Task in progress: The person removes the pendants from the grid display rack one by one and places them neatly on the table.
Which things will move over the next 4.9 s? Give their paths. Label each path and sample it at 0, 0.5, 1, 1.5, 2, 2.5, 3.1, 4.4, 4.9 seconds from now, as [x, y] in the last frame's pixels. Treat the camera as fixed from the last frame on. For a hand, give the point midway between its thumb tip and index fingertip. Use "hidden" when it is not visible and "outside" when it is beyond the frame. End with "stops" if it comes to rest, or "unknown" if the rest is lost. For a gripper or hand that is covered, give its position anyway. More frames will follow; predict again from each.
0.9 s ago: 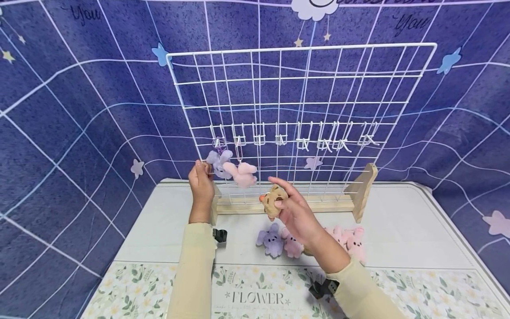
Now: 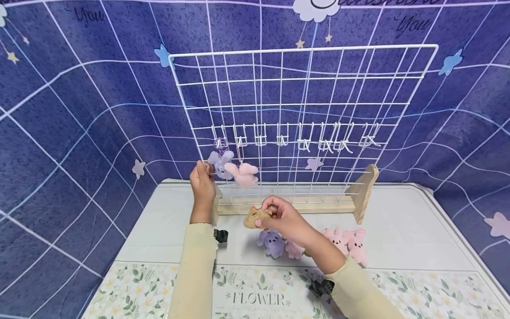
brown capybara plush pendant: [257, 217] [252, 232] [248, 244] [253, 247] stops
pink bunny plush pendant: [244, 175] [244, 175] [244, 175] [244, 175] [244, 175] [244, 175] [244, 175] [243, 189] [247, 191]
right hand: [254, 217] [242, 228] [240, 244] [244, 246] [246, 246] [241, 218] [246, 186] [233, 193] [239, 195]

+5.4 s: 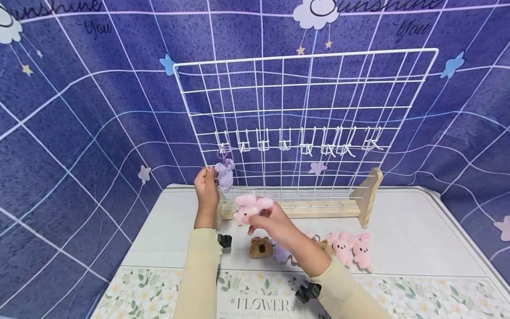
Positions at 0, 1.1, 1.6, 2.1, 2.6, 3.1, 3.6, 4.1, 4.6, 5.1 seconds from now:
pink bunny plush pendant: [249, 210] [238, 232] [240, 236] [241, 244] stops
right hand: [237, 213] [236, 228] [238, 236] [238, 237] [240, 231] [236, 209] [233, 192] [224, 197] [224, 195] [223, 192]

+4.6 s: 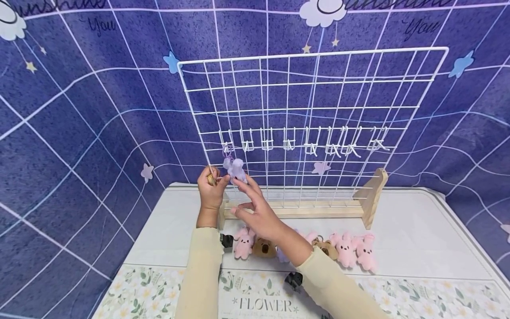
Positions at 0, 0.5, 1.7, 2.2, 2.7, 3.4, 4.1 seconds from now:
purple bunny plush pendant: [235, 170] [235, 170] [231, 176] [234, 178] [244, 184] [246, 190] [233, 217]
left hand: [216, 178] [216, 178] [207, 172] stops
right hand: [227, 195] [226, 192] [227, 202] [231, 202] [242, 198] [244, 196] [229, 213]

